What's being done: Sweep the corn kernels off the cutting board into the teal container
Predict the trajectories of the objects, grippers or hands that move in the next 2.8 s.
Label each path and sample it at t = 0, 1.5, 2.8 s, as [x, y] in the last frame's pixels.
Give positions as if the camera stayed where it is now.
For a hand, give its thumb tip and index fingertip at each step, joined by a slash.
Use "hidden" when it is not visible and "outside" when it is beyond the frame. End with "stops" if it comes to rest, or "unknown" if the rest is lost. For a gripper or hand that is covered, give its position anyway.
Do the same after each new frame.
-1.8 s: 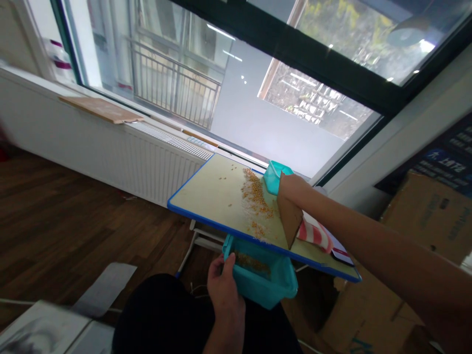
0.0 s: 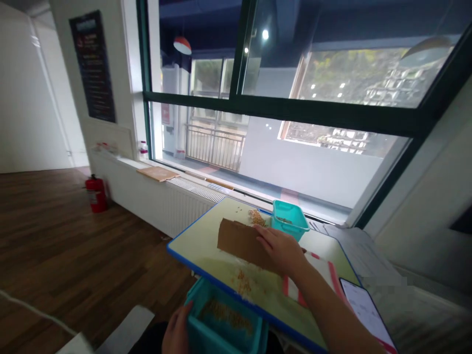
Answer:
brown cardboard piece: [247, 245] [249, 263] [255, 263]
teal plastic container: [226, 321] [234, 331] [240, 331]
left hand: [191, 304]/[187, 305] [200, 307]/[194, 314] [203, 306]/[198, 313]
right hand: [261, 238]/[253, 227] [277, 275]/[277, 277] [279, 282]/[282, 288]

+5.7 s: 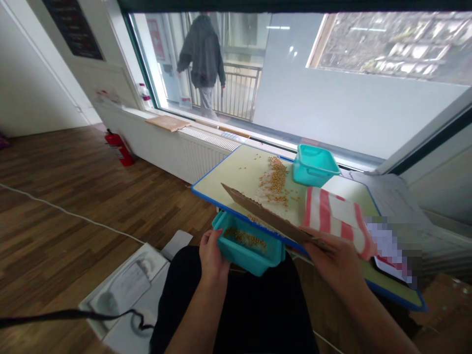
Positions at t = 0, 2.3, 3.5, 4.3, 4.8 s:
brown cardboard piece: [270, 217] [294, 238] [259, 198] [262, 221] [273, 204]
right hand: [308, 242]/[294, 230] [308, 275]/[305, 274] [285, 222]/[280, 210] [297, 242]/[286, 229] [304, 229]/[297, 216]

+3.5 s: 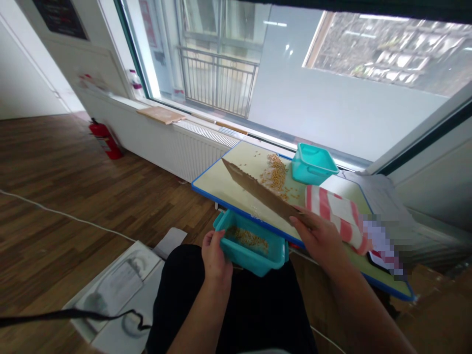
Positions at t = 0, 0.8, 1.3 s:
brown cardboard piece: [265, 196] [268, 219] [279, 202]
right hand: [293, 219]/[286, 208] [304, 239]/[292, 226] [311, 226]/[303, 214]

